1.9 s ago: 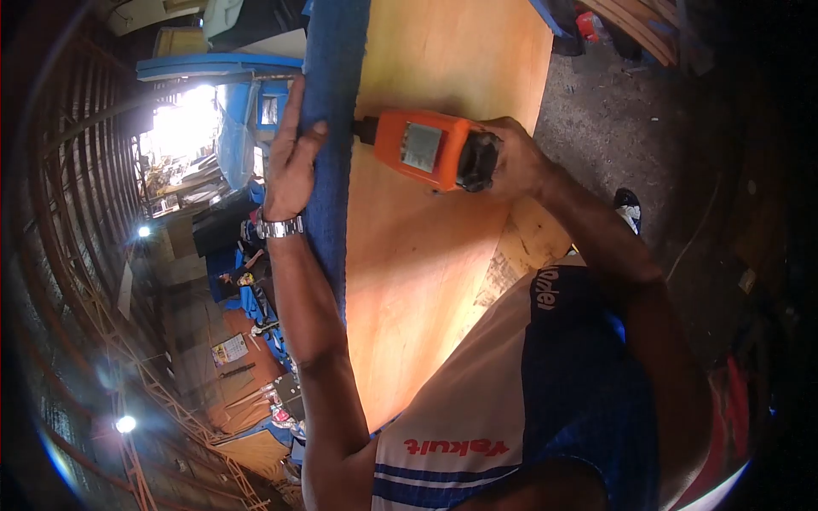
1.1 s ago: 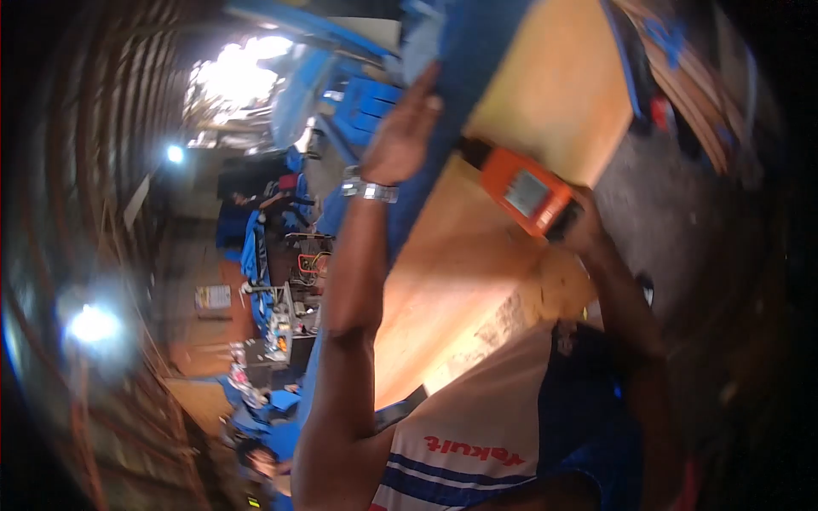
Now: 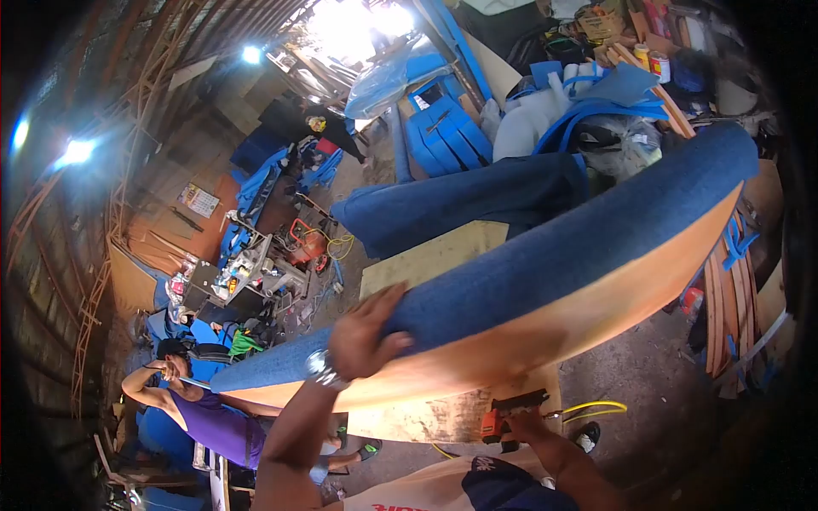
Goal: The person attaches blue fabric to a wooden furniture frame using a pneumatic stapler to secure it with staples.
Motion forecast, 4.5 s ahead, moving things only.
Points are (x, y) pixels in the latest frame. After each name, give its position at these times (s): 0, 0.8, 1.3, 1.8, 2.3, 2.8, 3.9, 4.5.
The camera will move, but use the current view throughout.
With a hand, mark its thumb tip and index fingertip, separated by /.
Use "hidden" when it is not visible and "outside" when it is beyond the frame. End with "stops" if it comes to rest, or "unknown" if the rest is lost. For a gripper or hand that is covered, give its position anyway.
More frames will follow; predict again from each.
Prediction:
left hand: (410, 339)/(400, 284) (286, 365)/(274, 343) (458, 337)/(422, 285) (479, 314)/(443, 272) (432, 442)/(413, 420) outside (313, 497)/(315, 497) (275, 436)/(275, 433)
right hand: (505, 436)/(505, 417) (530, 418)/(550, 399) (544, 352)/(562, 298) (652, 179)/(653, 170) (303, 493)/(249, 323) (358, 329)/(370, 299) (219, 387)/(219, 370) (207, 376)/(216, 369)

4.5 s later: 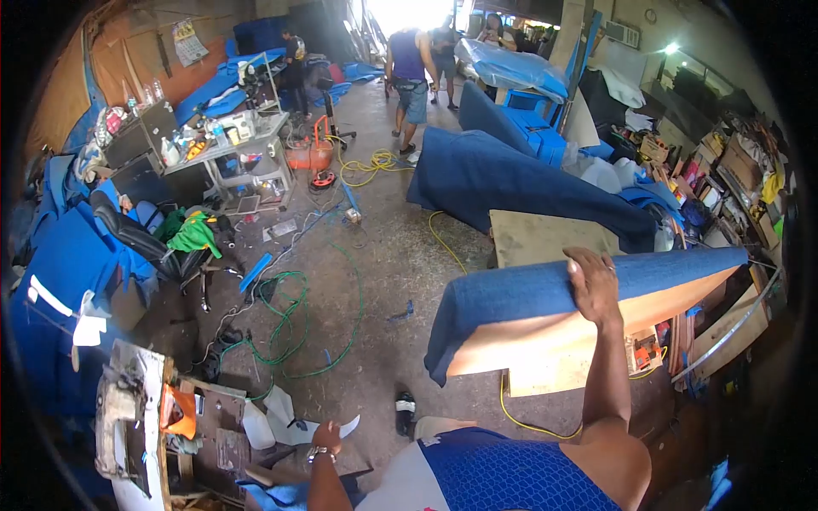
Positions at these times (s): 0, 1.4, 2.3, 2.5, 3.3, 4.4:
left hand: (338, 426)/(333, 420) (345, 221)/(346, 226) (335, 203)/(334, 207) (325, 173)/(324, 175) (349, 141)/(347, 144) (362, 91)/(362, 91)
right hand: (574, 263)/(571, 253) (465, 116)/(493, 119) (420, 141)/(425, 147) (426, 171)/(431, 178) (408, 92)/(411, 97) (395, 111)/(396, 115)

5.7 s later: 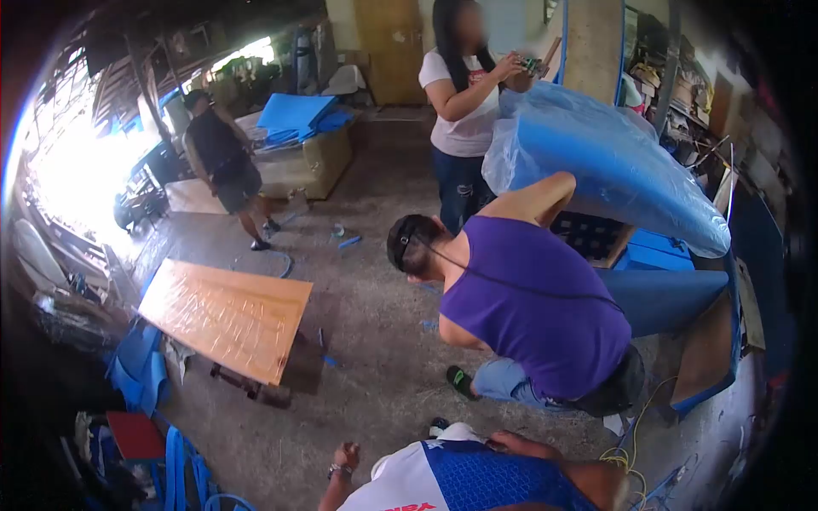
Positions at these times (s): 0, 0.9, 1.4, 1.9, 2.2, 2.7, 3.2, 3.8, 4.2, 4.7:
left hand: (355, 443)/(351, 442) (340, 338)/(340, 338) (351, 348)/(352, 346) (383, 381)/(385, 379) (362, 326)/(364, 325) (336, 330)/(339, 330) (338, 308)/(341, 307) stops
right hand: (490, 438)/(483, 440) (414, 407)/(421, 414) (394, 451)/(394, 459) (424, 485)/(422, 491) (339, 434)/(339, 438) (330, 382)/(333, 394) (326, 381)/(327, 393) stops

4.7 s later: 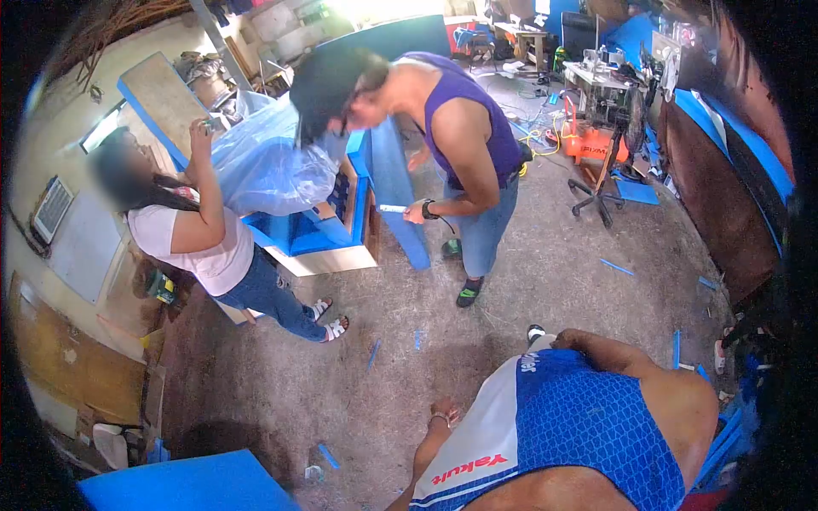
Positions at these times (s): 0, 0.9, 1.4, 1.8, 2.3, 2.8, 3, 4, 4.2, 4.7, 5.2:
left hand: (451, 404)/(446, 404) (449, 407)/(444, 406) (445, 402)/(438, 402) (443, 399)/(437, 398) (438, 378)/(431, 380) (452, 356)/(445, 360) (453, 346)/(445, 351) (358, 150)/(349, 154) (354, 122)/(339, 123) (338, 96)/(325, 100) (326, 101)/(314, 105)
right hand: (547, 347)/(556, 345) (546, 345)/(553, 346) (545, 344)/(552, 344) (543, 341)/(550, 342) (545, 328)/(551, 325) (452, 33)/outside (472, 35)/(481, 3) (459, 159)/(462, 155) (509, 213)/(517, 216) (501, 218)/(508, 223) (486, 199)/(493, 205)

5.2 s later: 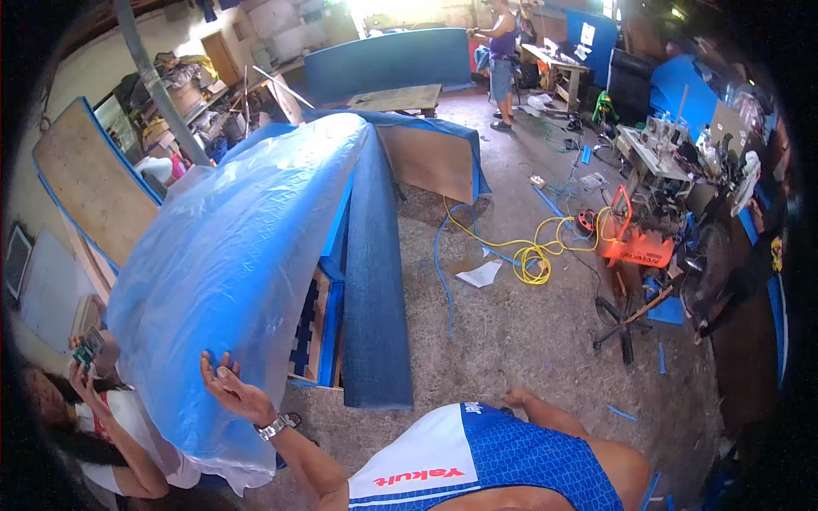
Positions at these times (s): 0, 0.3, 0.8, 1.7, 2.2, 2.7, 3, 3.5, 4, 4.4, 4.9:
left hand: (218, 371)/(203, 358) (210, 377)/(199, 361) (201, 390)/(195, 368) (205, 398)/(190, 370) (205, 399)/(191, 371) (204, 399)/(191, 372) (203, 396)/(189, 378) (440, 246)/(440, 241) (438, 379)/(440, 391) (424, 414)/(428, 420) (414, 394)/(406, 393)
right hand: (496, 398)/(504, 399) (510, 413)/(518, 418) (500, 401)/(507, 401) (477, 404)/(485, 398) (474, 400)/(486, 400) (483, 404)/(493, 402) (493, 395)/(501, 398) (542, 333)/(548, 338) (512, 326)/(517, 327) (477, 348)/(486, 346) (501, 340)/(506, 339)

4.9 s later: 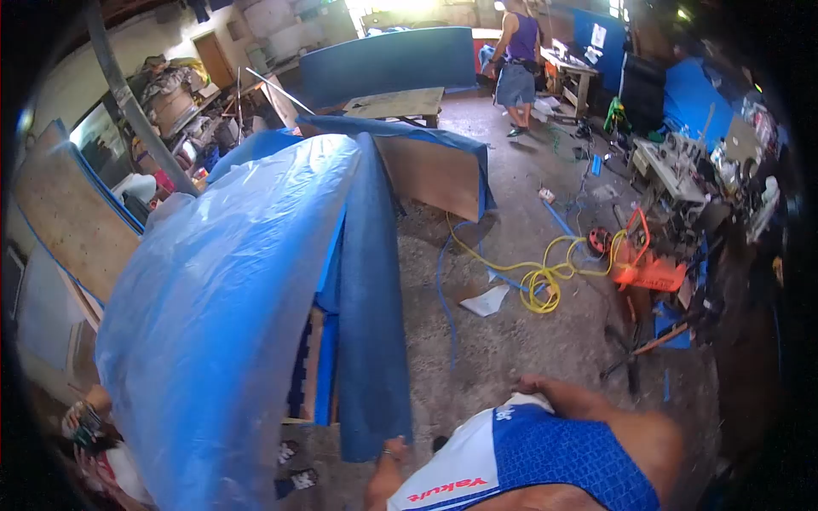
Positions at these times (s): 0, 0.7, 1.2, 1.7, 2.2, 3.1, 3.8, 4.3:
small green and white packet: (87, 431) (87, 431) (87, 431) (87, 431) (149, 258) (549, 116) (533, 69) (520, 57)
left hand: (414, 446)/(406, 442) (372, 388)/(365, 390) (235, 439)/(214, 453) (152, 386)/(129, 386) (164, 257)/(147, 254) (548, 146)/(539, 137) (533, 93)/(531, 95) (520, 75)/(519, 77)
right hand: (508, 394)/(513, 389) (572, 370)/(572, 371) (554, 346)/(556, 345) (512, 339)/(516, 336) (530, 318)/(535, 322) (550, 150)/(553, 145) (532, 96)/(531, 89) (521, 80)/(519, 75)

